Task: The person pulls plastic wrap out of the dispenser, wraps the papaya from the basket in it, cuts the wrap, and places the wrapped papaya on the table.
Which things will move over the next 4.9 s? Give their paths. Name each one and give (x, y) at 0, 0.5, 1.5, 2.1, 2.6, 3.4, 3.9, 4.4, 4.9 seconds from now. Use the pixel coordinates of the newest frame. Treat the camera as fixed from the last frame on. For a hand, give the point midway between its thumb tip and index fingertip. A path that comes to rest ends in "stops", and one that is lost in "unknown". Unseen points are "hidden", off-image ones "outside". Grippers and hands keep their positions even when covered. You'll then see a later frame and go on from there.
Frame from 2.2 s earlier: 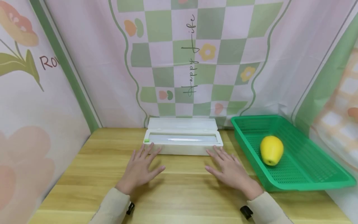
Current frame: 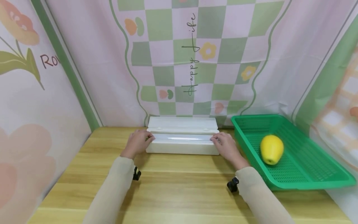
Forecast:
clear plastic wrap: (182, 139) (183, 138) (183, 135) (183, 132) (184, 128) (184, 126) (185, 123) (185, 120) (186, 116)
left hand: (162, 139) (162, 136) (161, 129) (160, 123) (159, 117) (156, 110) (155, 107) (154, 102) (152, 96)
right hand: (219, 140) (219, 138) (223, 131) (227, 124) (229, 119) (234, 113) (237, 108) (240, 104) (242, 97)

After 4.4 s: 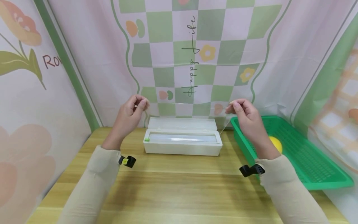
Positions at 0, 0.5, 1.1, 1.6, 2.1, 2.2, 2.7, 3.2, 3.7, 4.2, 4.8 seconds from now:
clear plastic wrap: (185, 120) (186, 116) (186, 112) (186, 110) (186, 111) (186, 113) (188, 121) (188, 132) (188, 143) (186, 155) (185, 168)
left hand: (154, 102) (152, 96) (150, 90) (149, 87) (146, 89) (146, 92) (146, 105) (150, 115) (151, 127) (152, 153) (152, 178)
right hand: (238, 105) (241, 98) (246, 91) (248, 89) (250, 91) (251, 94) (254, 109) (251, 123) (246, 134) (242, 157) (237, 185)

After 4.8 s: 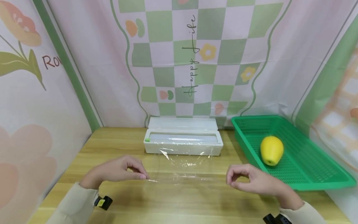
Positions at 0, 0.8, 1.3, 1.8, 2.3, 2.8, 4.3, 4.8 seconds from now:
clear plastic wrap: (186, 168) (184, 180) (184, 185) (184, 186) (183, 185) stops
left hand: (153, 178) (152, 207) (157, 198) (159, 183) (156, 189) stops
right hand: (237, 185) (233, 214) (228, 212) (228, 212) (227, 212) (234, 181) (285, 144) (281, 146)

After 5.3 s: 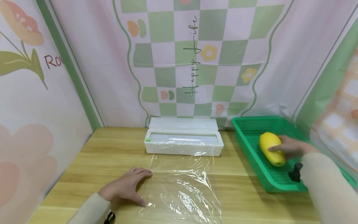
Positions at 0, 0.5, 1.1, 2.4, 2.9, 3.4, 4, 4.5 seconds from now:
yellow papaya: (272, 147) (273, 141) (257, 130) (196, 157) (185, 175) (181, 181) stops

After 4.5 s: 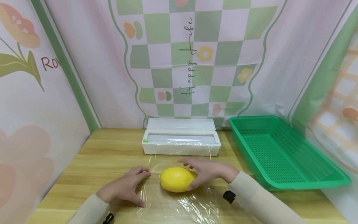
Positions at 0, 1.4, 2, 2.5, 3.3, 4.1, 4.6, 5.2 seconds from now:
yellow papaya: (179, 179) (180, 179) (180, 179) (180, 179) (180, 174) stops
clear plastic wrap: (179, 195) (176, 192) (175, 191) (177, 177) (178, 169) (180, 165) stops
left hand: (156, 188) (151, 213) (148, 209) (152, 192) (163, 176) (167, 161) (170, 160) (174, 163)
right hand: (190, 174) (213, 222) (218, 218) (218, 198) (215, 176) (207, 164) (206, 166) (207, 163)

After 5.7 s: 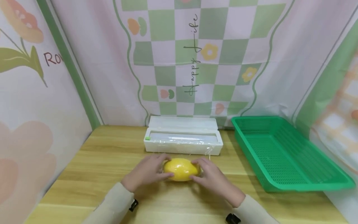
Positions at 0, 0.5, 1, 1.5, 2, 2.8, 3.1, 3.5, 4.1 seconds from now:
yellow papaya: (181, 169) (182, 176) (182, 174) (182, 169) (182, 163) (183, 156) stops
clear plastic wrap: (182, 164) (182, 168) (182, 167) (182, 164) (182, 159) (183, 154) stops
left hand: (181, 168) (181, 175) (182, 173) (180, 169) (180, 163) (180, 157) (180, 156) (180, 155) (165, 142)
right hand: (198, 170) (199, 177) (197, 178) (198, 170) (200, 163) (201, 154) stops

